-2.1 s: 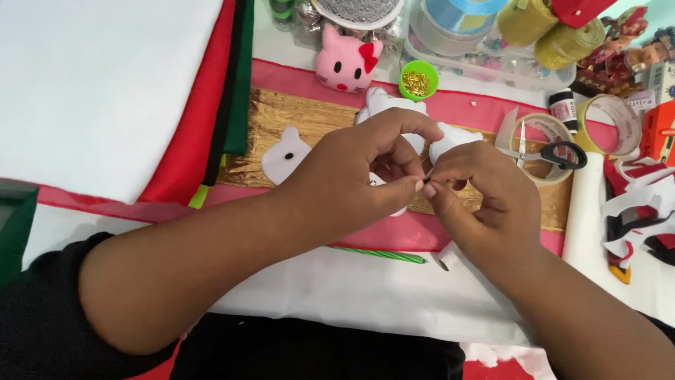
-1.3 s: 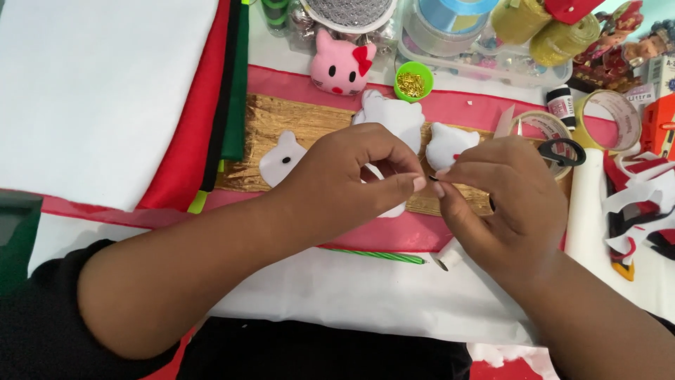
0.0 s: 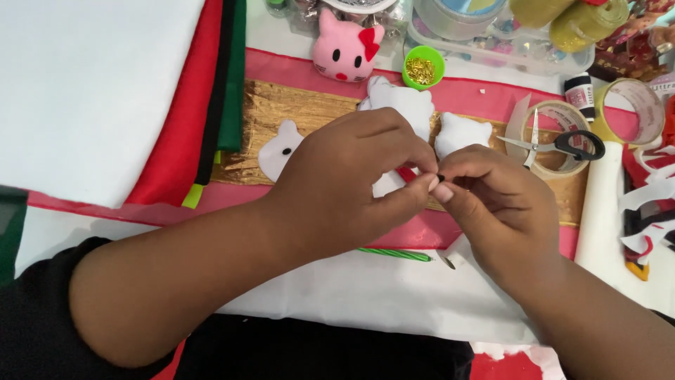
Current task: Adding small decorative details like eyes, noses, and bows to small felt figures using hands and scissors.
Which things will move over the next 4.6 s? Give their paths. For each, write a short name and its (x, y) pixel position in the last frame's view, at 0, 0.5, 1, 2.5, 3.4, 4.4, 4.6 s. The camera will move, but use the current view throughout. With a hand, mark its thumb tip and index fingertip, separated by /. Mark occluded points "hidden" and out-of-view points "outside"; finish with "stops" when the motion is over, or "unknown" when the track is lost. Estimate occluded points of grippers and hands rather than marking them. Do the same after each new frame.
left hand: (437, 181)/(428, 178) (434, 175)/(436, 183) (447, 177)/(440, 171) (435, 178)/(435, 194) (429, 174)/(414, 198) (438, 188)/(458, 205) (436, 178)/(440, 193)
right hand: (440, 187)/(439, 185) (457, 183)/(442, 185) (456, 183)/(449, 186) (449, 210)/(446, 204) (443, 208)/(436, 203) (459, 212)/(450, 212) (457, 206)/(456, 204)

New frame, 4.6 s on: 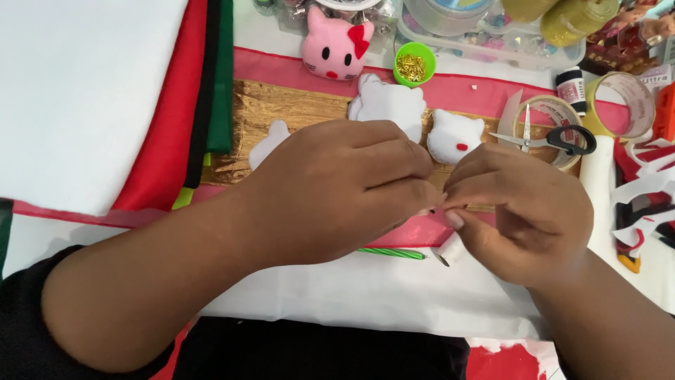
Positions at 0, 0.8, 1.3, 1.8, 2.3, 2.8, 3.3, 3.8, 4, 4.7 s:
small black felt eye: hidden hidden (433, 203) (431, 201) (431, 207) (435, 193) (432, 185) (428, 176) (427, 172) (436, 186)
left hand: (423, 179)/(427, 195) (404, 173)/(399, 195) (420, 173)/(421, 190) (425, 172)/(420, 190) (409, 173)/(411, 190) (426, 192)/(426, 193) (426, 186)/(416, 190) (422, 180)/(429, 184) (419, 175)/(419, 178) (423, 187)/(425, 190)
right hand: (445, 206)/(444, 204) (431, 204)/(430, 200) (439, 203)/(435, 206) (433, 202)/(435, 200) (434, 202)/(439, 205) (442, 196)/(441, 202) (439, 191)/(438, 194) (445, 180)/(439, 178) (441, 182)/(461, 173) (441, 187)/(460, 187)

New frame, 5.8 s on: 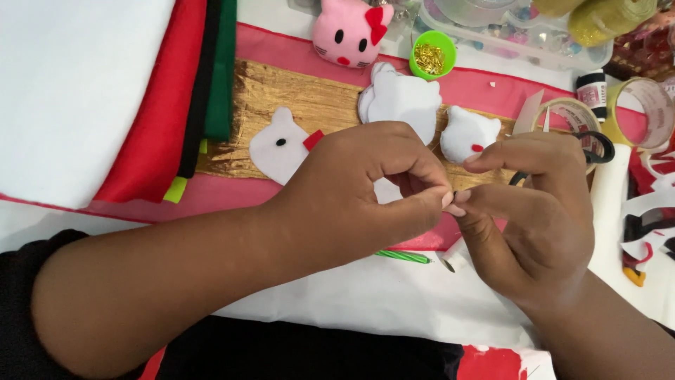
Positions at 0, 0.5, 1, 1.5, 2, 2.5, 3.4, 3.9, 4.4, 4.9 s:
small black felt eye: (454, 197) (453, 201) (453, 203) (451, 195) (455, 193) (452, 189) (447, 183) (454, 182) (450, 194) (447, 193)
left hand: (439, 196)/(435, 211) (435, 202)/(434, 214) (437, 202)/(437, 214) (442, 197)/(425, 207) (442, 183)/(436, 193) (444, 187)/(432, 196) (425, 180)/(425, 193) (438, 177)/(443, 185) (432, 187)/(436, 201) (431, 187)/(430, 200)
right hand: (462, 191)/(464, 200) (461, 197)/(463, 202) (467, 201)/(466, 206) (454, 202)/(461, 191) (456, 191)/(457, 192) (459, 194)/(454, 194) (483, 189)/(468, 199) (484, 190)/(475, 182) (463, 189)/(455, 193) (457, 191)/(453, 194)

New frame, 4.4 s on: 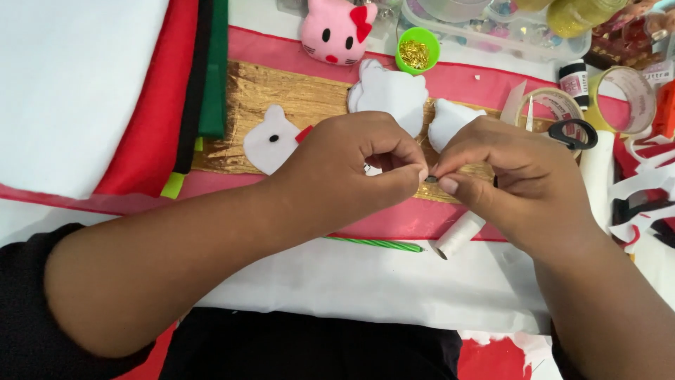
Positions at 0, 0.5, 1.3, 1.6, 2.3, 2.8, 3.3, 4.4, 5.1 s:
white stuffed felt cat head: (454, 123) (454, 123) (454, 123) (454, 123) (454, 123) (454, 130) (440, 151) (431, 144) (345, 4)
small black felt eye: (431, 179) (429, 178) (494, 114) (483, 117) (475, 122) (473, 124) (458, 156) (464, 161) (519, 129)
left hand: (413, 173)/(417, 186) (412, 173)/(411, 185) (401, 158)/(430, 154) (400, 156)/(427, 151) (399, 159)/(425, 157) (392, 137)/(413, 139) (426, 158)/(444, 120) (418, 151)/(431, 130) outside/(304, 12)
right hand: (443, 174)/(436, 179) (438, 176)/(434, 179) (501, 115)/(500, 115) (497, 113)/(494, 118) (495, 115)/(496, 124) (465, 171)/(479, 109) (444, 171)/(466, 118) (473, 152)/(474, 154) (526, 136)/(526, 128)

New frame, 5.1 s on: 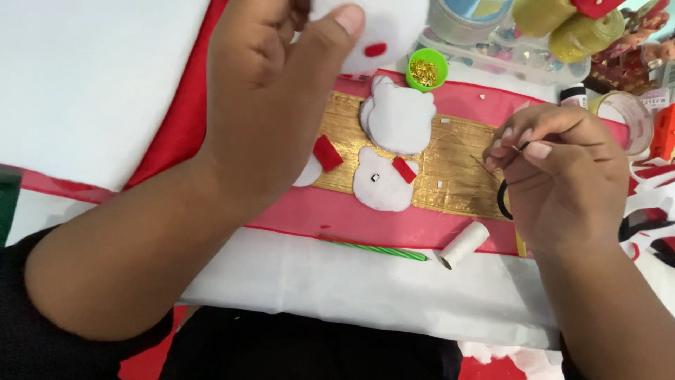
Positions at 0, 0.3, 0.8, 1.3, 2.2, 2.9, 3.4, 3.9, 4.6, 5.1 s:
white stuffed felt cat head: (374, 26) (401, 85) (426, 163) (429, 170) (433, 173) (434, 174) (438, 175) (448, 166) (448, 161) (440, 147)
small black felt eye: (523, 146) (512, 146) (456, 182) (443, 184) (441, 186) (442, 186) (445, 184) (453, 173) (457, 164) (453, 162)
left hand: (346, 10)/(337, 32) (392, 88)/(408, 73) (416, 164)/(424, 152) (419, 170)/(426, 166) (418, 175)/(427, 173) (421, 175)/(430, 173) (424, 178)/(433, 173) (423, 167)/(435, 142) (423, 161)/(441, 128) (434, 163)/(435, 108)
right hand: (530, 152)/(530, 144) (520, 152)/(520, 144) (462, 181)/(463, 180) (449, 185)/(451, 185) (447, 186)/(450, 188) (447, 187)/(450, 189) (453, 185)/(454, 186) (475, 173)/(503, 130) (473, 166)/(475, 134) (448, 181)/(474, 147)

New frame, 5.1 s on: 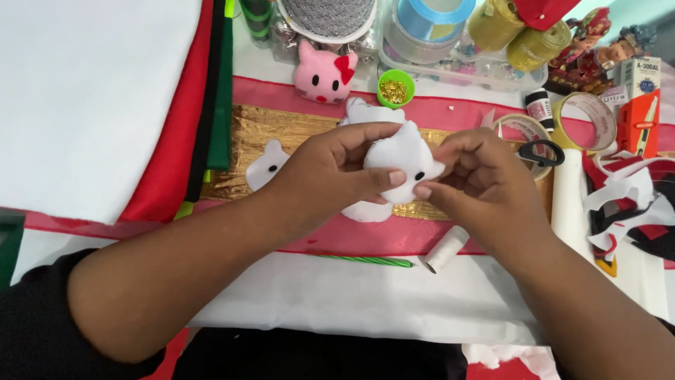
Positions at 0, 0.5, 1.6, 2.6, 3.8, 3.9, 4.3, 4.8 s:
white stuffed felt cat head: (403, 164) (430, 166) (411, 172) stops
small black felt eye: (419, 175) (452, 166) (431, 168) stops
small black felt eye: hidden (351, 193) hidden (417, 205) (405, 211) (404, 208) (403, 204) hidden
left hand: (402, 178)/(403, 127) (366, 121)/(378, 102) (374, 174)/(373, 197) (405, 201)/(417, 178) (396, 208)/(417, 169) (395, 206)/(417, 166) (392, 208)/(419, 175) (396, 217)/(428, 191)
right hand: (422, 192)/(442, 159) (473, 149)/(459, 138) (454, 152)/(451, 147) (422, 206)/(430, 209) (418, 214)/(417, 218) (420, 206)/(416, 211) (419, 214)/(413, 212) (423, 213)/(412, 209)

